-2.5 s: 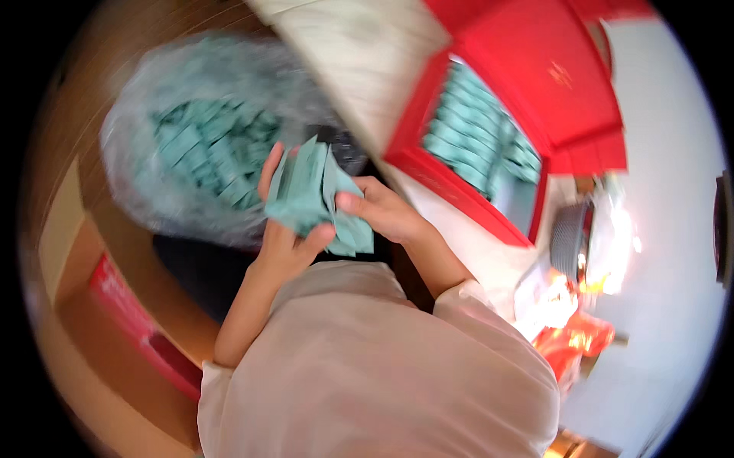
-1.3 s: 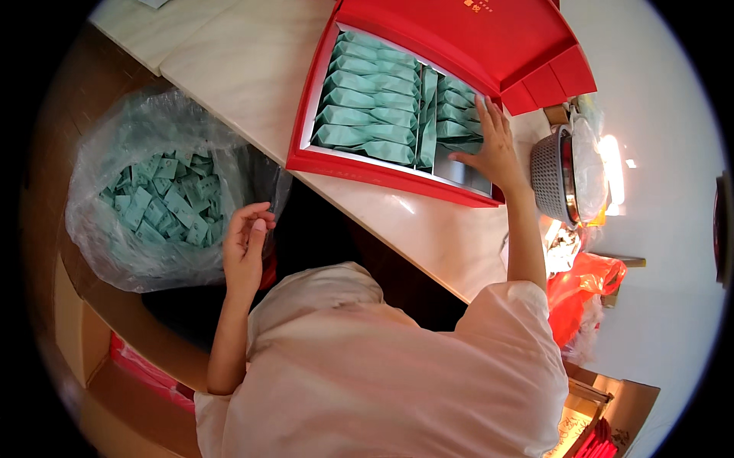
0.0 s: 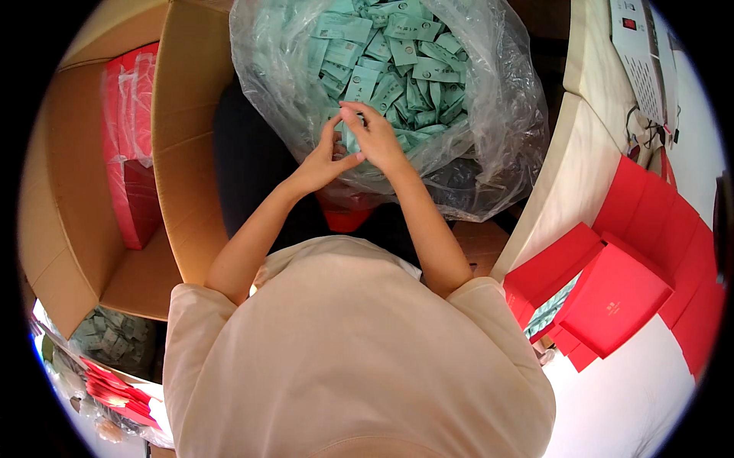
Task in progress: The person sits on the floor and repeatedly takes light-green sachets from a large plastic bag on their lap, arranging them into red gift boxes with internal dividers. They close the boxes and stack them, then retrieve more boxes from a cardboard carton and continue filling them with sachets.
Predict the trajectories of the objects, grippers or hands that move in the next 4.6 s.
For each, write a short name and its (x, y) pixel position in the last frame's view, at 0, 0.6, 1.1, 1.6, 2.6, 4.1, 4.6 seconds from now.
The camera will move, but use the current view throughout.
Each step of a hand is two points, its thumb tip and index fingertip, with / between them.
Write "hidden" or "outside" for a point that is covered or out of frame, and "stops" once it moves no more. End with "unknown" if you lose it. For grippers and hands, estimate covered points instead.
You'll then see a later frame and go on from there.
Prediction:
bunch of light-green sachets: (347, 133) (326, 130) (320, 125) (335, 127) (316, 125) (311, 119) (305, 116)
left hand: (362, 156)/(341, 115) (343, 139)/(329, 113) (326, 117)/(329, 113) (311, 115)/(332, 110) (288, 108)/(319, 104) (340, 129)/(294, 102) (329, 121)/(296, 103)
right hand: (345, 112)/(346, 108) (398, 146)/(395, 129) (401, 144)/(408, 128) (366, 145)/(361, 138) (334, 164)/(342, 167) (356, 121)/(363, 114) (404, 119)/(402, 115)

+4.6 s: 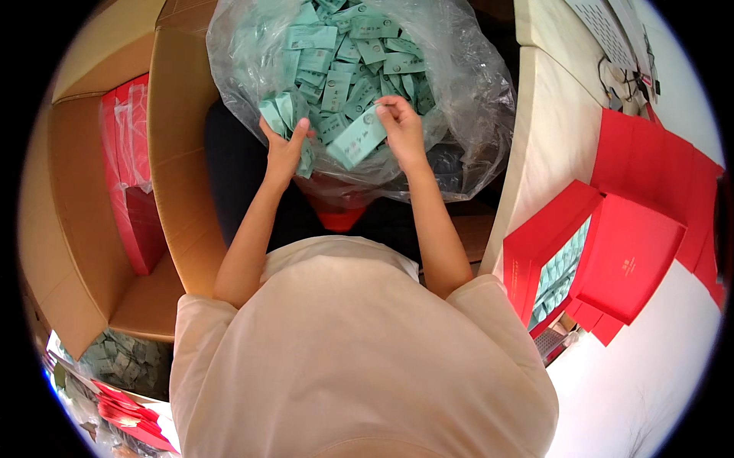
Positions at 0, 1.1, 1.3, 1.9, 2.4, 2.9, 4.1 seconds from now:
bunch of light-green sachets: (287, 120) (503, 309) (540, 343) (532, 311) stops
bunch of light-green sachets: hidden hidden hidden hidden hidden (334, 128) (288, 137)
left hand: (308, 120)/(278, 110) (468, 339)/(511, 257) (484, 307)/(516, 263) (461, 254)/(480, 233) (437, 226)/(449, 214) (305, 161)/(310, 150) (281, 129)/(303, 125)
right hand: (378, 109)/(377, 106) (503, 343)/(525, 312) (527, 363)/(543, 348) (531, 319)/(552, 316) (547, 334)/(544, 336) (336, 142)/(355, 123) (364, 128)/(366, 125)

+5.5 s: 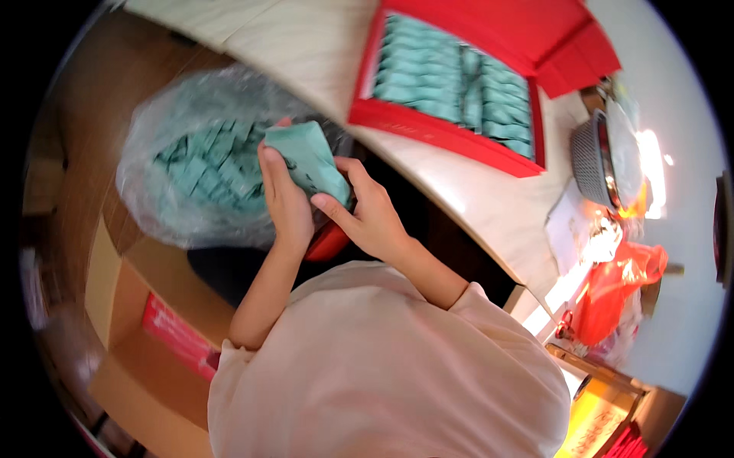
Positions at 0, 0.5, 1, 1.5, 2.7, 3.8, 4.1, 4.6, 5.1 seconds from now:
bunch of light-green sachets: (307, 160) (561, 132) (512, 132) (513, 134) (513, 135) (513, 135) (513, 135) (513, 135) hidden
translucent paper sheet with gold lettering: (571, 227) (571, 227) (571, 227) (571, 227) (571, 227) (571, 227) (576, 232) (573, 230) (550, 78)
left hand: (266, 149)/(291, 128) (494, 141)/(513, 114) (455, 108)/(511, 104) (483, 143)/(500, 123) (468, 97)/(473, 97) (498, 105)/(508, 85) (500, 104)/(507, 80) (522, 74)/(517, 52) (490, 62)/(476, 47)
right hand: (322, 197)/(334, 161) (566, 156)/(569, 139) (528, 152)/(525, 132) (518, 157)/(517, 133) (510, 128)/(515, 110) (531, 106)/(530, 94) (554, 193)/(575, 198) (556, 215)/(555, 222) (483, 94)/(488, 85)

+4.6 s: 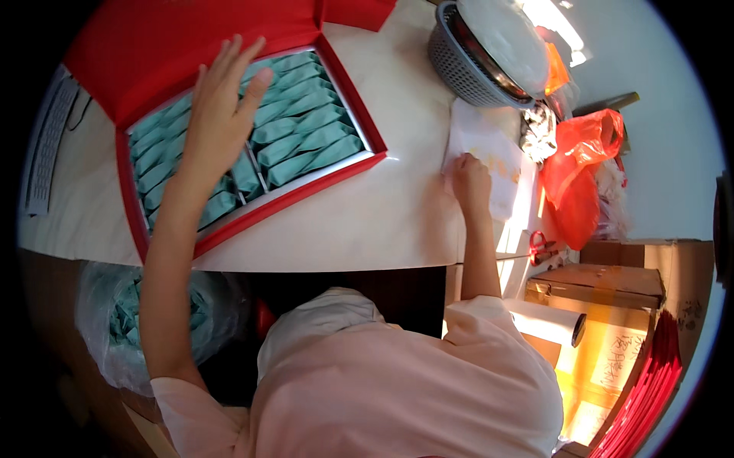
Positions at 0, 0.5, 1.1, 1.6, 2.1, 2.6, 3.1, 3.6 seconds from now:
red tea gift box with hinged lid: (247, 143) (247, 143) (247, 143) (247, 143) (234, 135) (241, 161) (232, 212) outside
translucent paper sheet with gold lettering: (489, 160) (268, 60) (221, 146) (221, 142) hidden hidden hidden hidden
left hand: (270, 74)/(259, 43) (214, 110)/(208, 92) (139, 166)/(122, 132) (107, 185)/(82, 156) (120, 218)/(122, 192) (161, 270)/(147, 243) (188, 355)/(176, 306) (171, 166)/(165, 125)
right hand: (457, 159)/(462, 165) (229, 159)/(236, 133) (306, 133)/(311, 104) outside (380, 80)/(364, 86) (365, 113)/(352, 109) (363, 142)/(347, 136) outside

